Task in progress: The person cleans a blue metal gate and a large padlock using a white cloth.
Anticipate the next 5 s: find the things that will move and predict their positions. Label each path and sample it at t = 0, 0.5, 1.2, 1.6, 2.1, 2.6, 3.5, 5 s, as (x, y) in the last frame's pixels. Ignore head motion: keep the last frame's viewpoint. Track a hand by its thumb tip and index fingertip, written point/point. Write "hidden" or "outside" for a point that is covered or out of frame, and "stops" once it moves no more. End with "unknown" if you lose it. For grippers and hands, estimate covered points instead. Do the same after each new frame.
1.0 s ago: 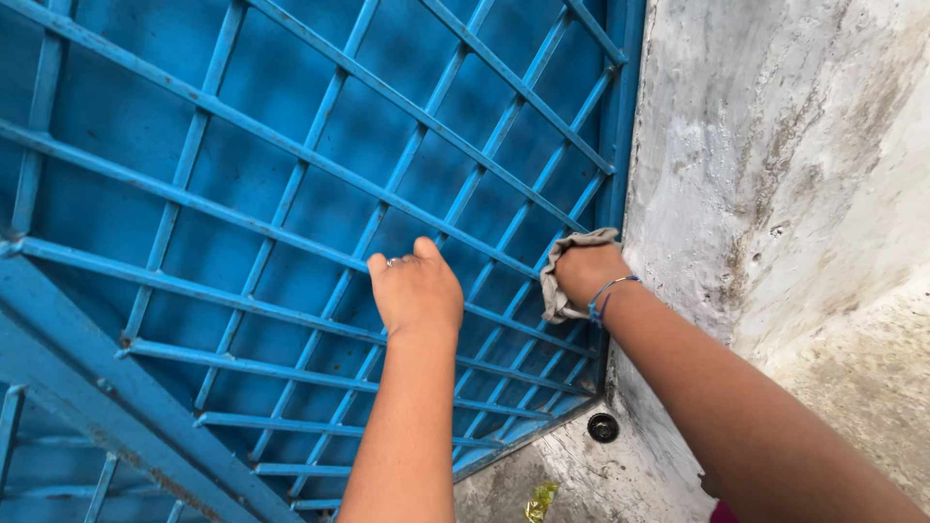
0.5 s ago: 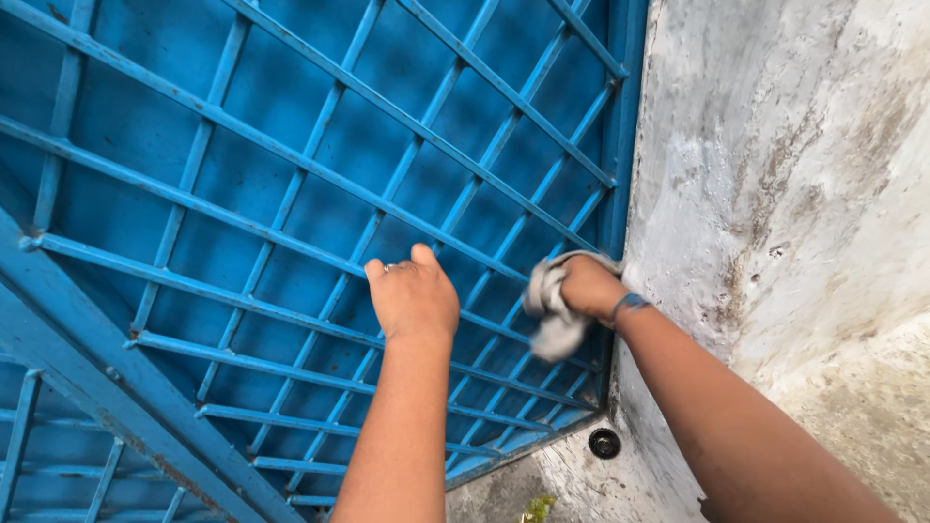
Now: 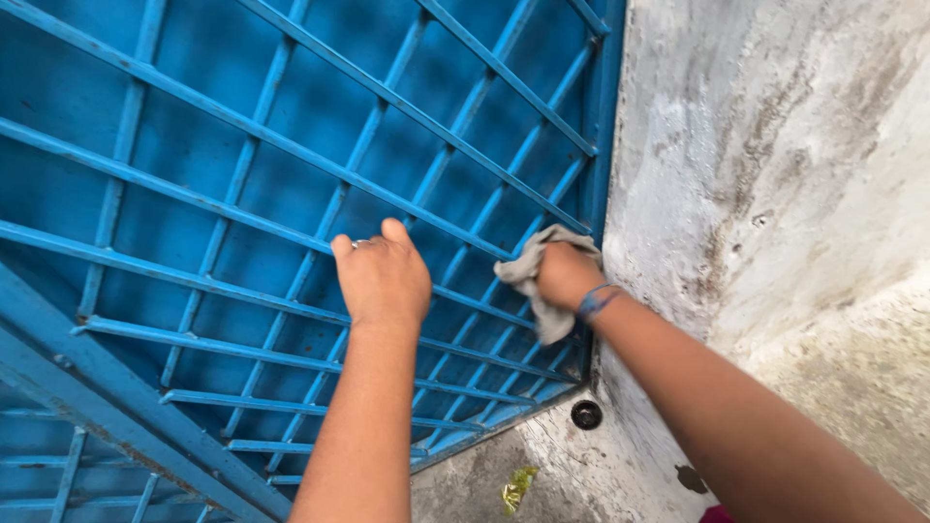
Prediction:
white cleaning cloth: (538, 273) (540, 266) (541, 312) (534, 297) (504, 306) (491, 358) (477, 347) (540, 305)
left hand: (397, 249)/(391, 250) (393, 250)/(389, 248) (398, 249)/(399, 252) (401, 251)/(400, 252) (399, 246)/(398, 248) (404, 259)/(397, 256) (401, 246)/(400, 246) (432, 346)/(409, 319)
right hand: (524, 284)/(526, 273) (537, 263)/(526, 261) (512, 325)/(510, 316) (532, 275)/(526, 273) (505, 321)/(507, 311) (484, 347)/(474, 331) (485, 363)/(480, 342) (497, 317)/(524, 303)

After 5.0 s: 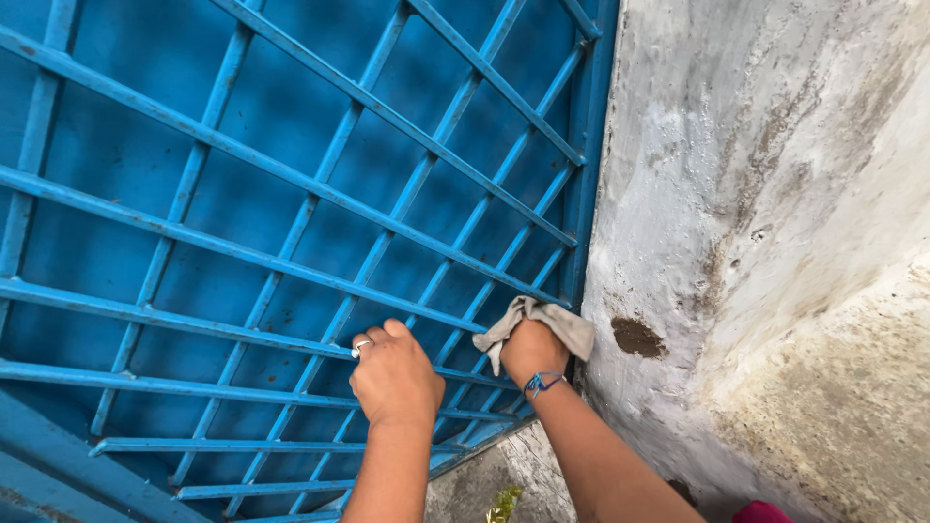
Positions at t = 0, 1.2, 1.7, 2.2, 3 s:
white cleaning cloth: (532, 320) (549, 279) (554, 274) (551, 226) (555, 232)
right hand: (487, 334)/(515, 317) (550, 318)/(552, 303) (554, 292)/(559, 288) (544, 259)/(539, 222) (565, 267)/(565, 267)

